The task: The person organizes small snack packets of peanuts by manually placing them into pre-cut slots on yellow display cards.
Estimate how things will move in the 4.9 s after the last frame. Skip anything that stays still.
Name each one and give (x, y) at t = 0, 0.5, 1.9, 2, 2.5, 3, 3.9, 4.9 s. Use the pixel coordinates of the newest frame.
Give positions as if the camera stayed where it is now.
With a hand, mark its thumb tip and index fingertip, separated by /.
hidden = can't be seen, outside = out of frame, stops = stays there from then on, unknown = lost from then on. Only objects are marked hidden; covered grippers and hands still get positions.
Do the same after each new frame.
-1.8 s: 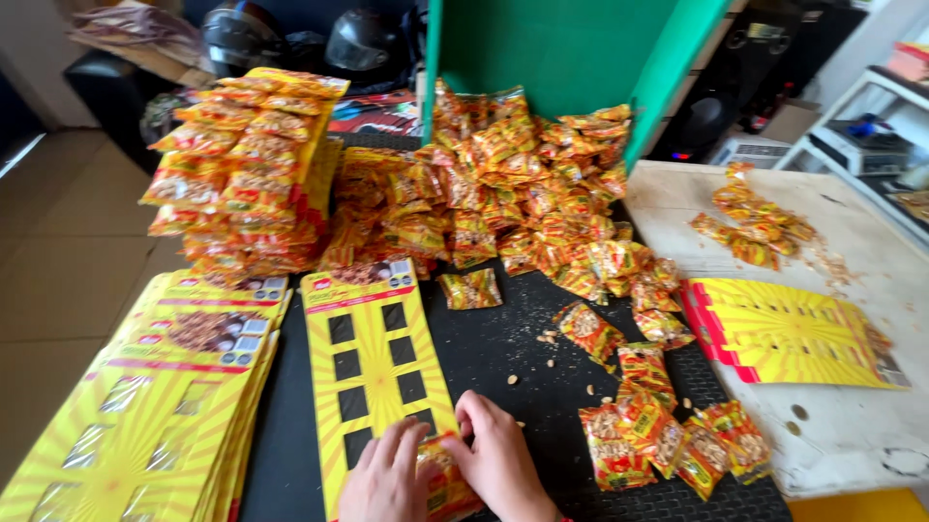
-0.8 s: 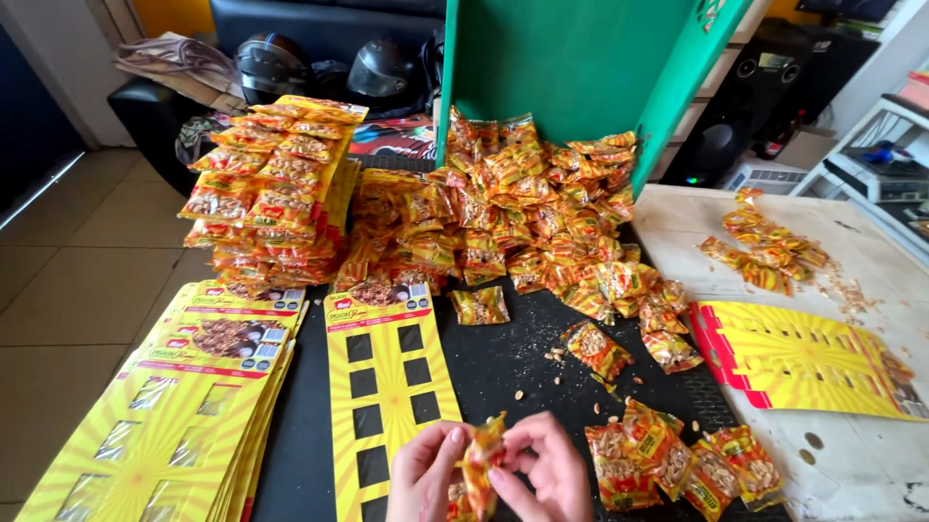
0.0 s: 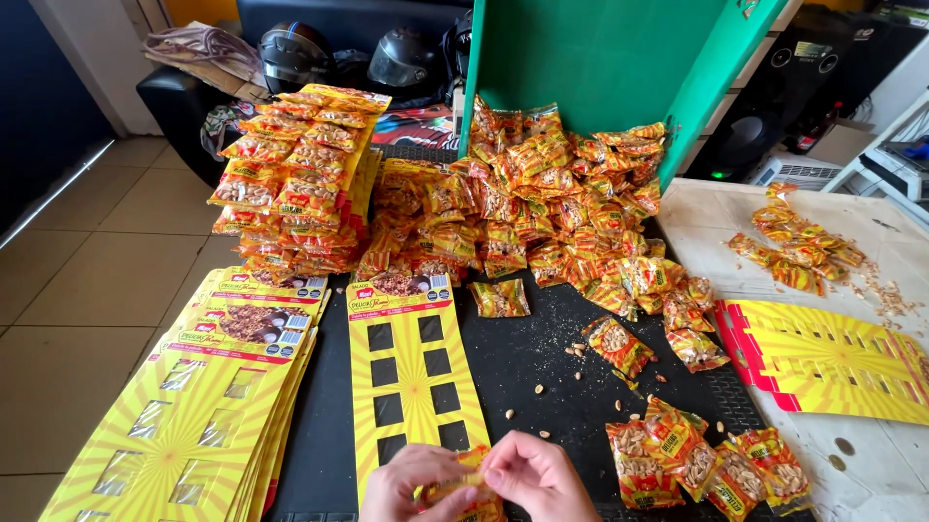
orange peanut packet: (499, 299) (499, 299) (470, 349) (466, 353) (464, 415) (467, 393) stops
orange peanut packet: hidden hidden (552, 265) (552, 265) (552, 265) (552, 265) (504, 332) (471, 419)
left hand: (483, 490)/(479, 480) (449, 440)/(447, 450) (438, 337)/(441, 350) (430, 337)/(437, 342) (439, 415)/(434, 427) (449, 410)/(448, 391) (467, 358)/(449, 318) (440, 396)/(434, 411)
right hand: (482, 473)/(488, 480) (466, 428)/(476, 437) (472, 367)/(468, 361) (465, 385)/(459, 379) (447, 399)/(455, 407) (478, 347)/(484, 343) (520, 340)/(526, 320) (460, 398)/(463, 392)

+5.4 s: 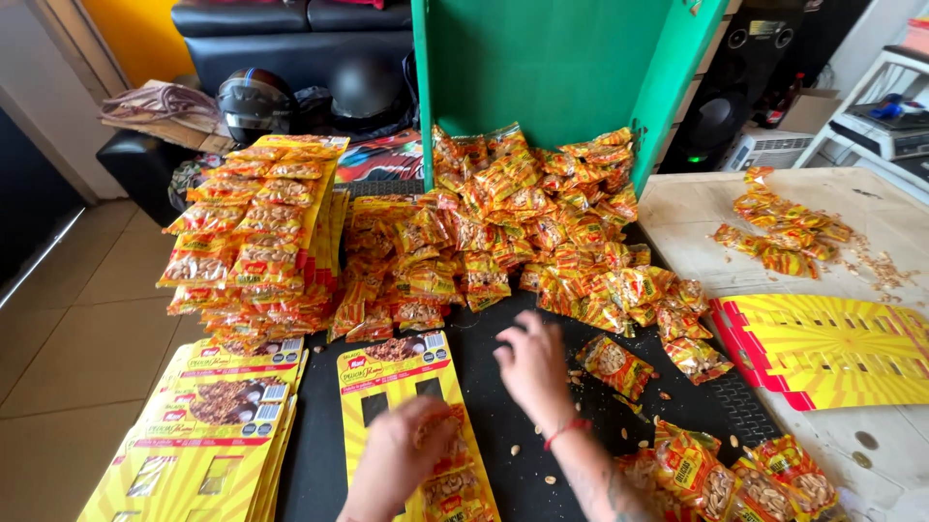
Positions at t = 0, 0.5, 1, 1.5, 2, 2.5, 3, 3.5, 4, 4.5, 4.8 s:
orange peanut packet: (559, 296) (461, 387) (437, 403) (441, 381) stops
orange peanut packet: hidden hidden hidden hidden (509, 315) (517, 420) outside outside outside outside hidden
orange peanut packet: hidden hidden hidden hidden hidden (520, 336) (520, 336) (520, 336) (520, 336) (468, 464) outside
left hand: (445, 428)/(446, 417) (433, 398)/(436, 383) (415, 407)/(398, 408) (433, 420)/(421, 398) (408, 511)/(398, 477) (459, 517)/(446, 469) (428, 521)/outside outside outside outside/(425, 479) outside
right hand: (502, 352)/(501, 340) (462, 381)/(482, 355) (432, 369)/(435, 374) (475, 323)/(492, 307) (537, 307)/(548, 297) (556, 420)/(555, 414) outside outside (495, 393)/(497, 402) (484, 449)/(501, 425) outside/(462, 520)

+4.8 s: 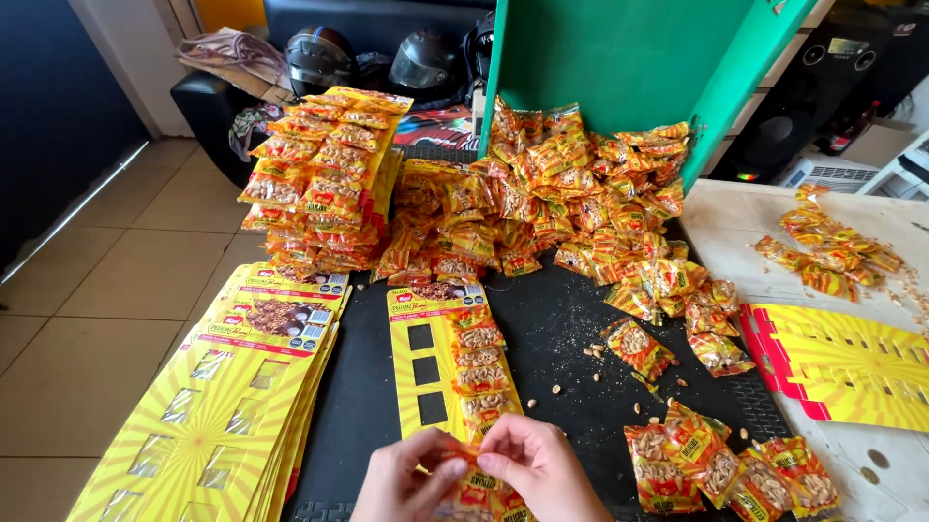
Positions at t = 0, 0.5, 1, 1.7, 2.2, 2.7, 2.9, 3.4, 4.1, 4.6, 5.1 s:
orange peanut packet: (464, 471) (459, 502) (443, 461) (438, 444) (438, 444) (438, 444) (438, 444) hidden hidden hidden hidden
orange peanut packet: (518, 262) (518, 262) (518, 262) (433, 353) (442, 398) (431, 404) (432, 416) stops
orange peanut packet: hidden hidden hidden hidden (575, 259) (575, 259) (575, 259) (545, 277) (446, 339) (441, 404) (428, 403)
left hand: (475, 472)/(469, 455) (446, 483)/(448, 487) (471, 482)/(463, 437) (437, 339)/(445, 348) (449, 388)/(438, 392) (426, 400)/(403, 391) (434, 370)/(411, 375) (433, 363)/(424, 362) (431, 361)/(431, 352) (432, 383)/(426, 375) (427, 387)/(429, 358)
right hand: (475, 458)/(479, 454) (463, 485)/(461, 469) (507, 335)/(497, 336) (432, 378)/(425, 379) (447, 383)/(450, 384) (458, 360)/(464, 348) (562, 299)/(559, 285) (561, 280)/(560, 277) (467, 335)/(482, 317) (437, 380)/(436, 376) (432, 383)/(433, 377)

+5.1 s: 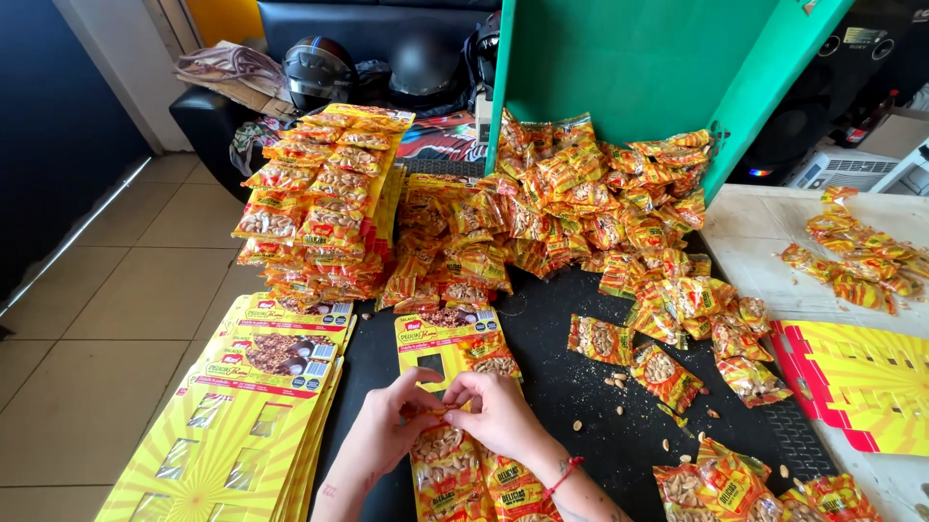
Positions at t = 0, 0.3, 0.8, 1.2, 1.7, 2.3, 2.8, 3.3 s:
yellow slotted display card: (467, 418) (467, 418) (467, 418) (467, 418) (467, 418) (467, 418) (465, 417) (471, 384)
orange peanut packet: (440, 438) (439, 437) (443, 417) (447, 425) (443, 428) (438, 433) (438, 433) hidden
orange peanut packet: (599, 341) (599, 341) (599, 341) (550, 334) (467, 390) (435, 380) (427, 382) hidden
left hand: (438, 418)/(439, 387) (438, 421)/(432, 397) (418, 394)/(431, 382) (449, 389)/(449, 401) (461, 413)/(454, 388) (388, 362)/(386, 369) (407, 339)/(384, 325) (394, 326)/(402, 342)
right hand: (444, 414)/(445, 408) (447, 408)/(452, 399) (468, 361)/(479, 356) (561, 341)/(564, 335) (465, 382)/(473, 360) (429, 348)/(434, 337) (421, 398)/(410, 362) (513, 435)/(549, 367)

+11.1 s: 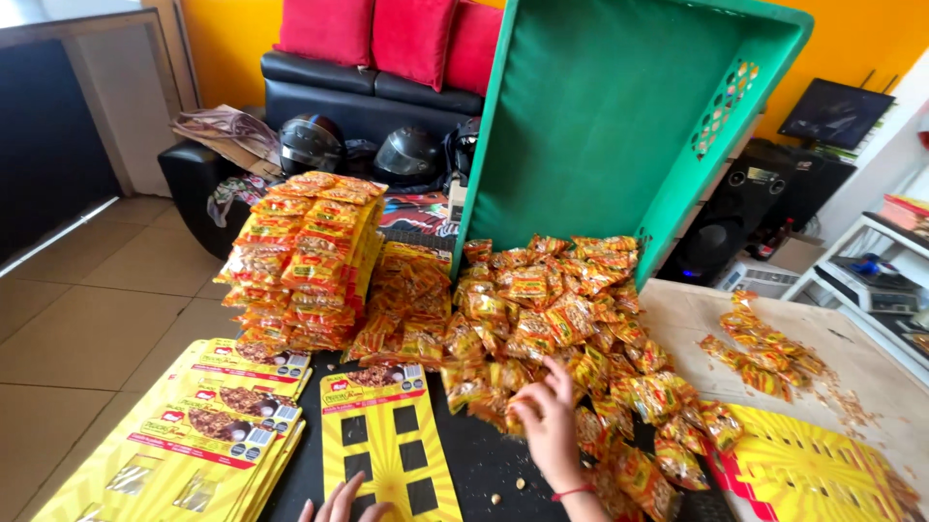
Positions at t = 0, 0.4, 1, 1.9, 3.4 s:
orange peanut packet: (463, 384) (463, 384) (463, 384) (463, 384) outside
right hand: (514, 402)/(516, 403) (512, 490)/outside outside outside (492, 509)/(489, 497)

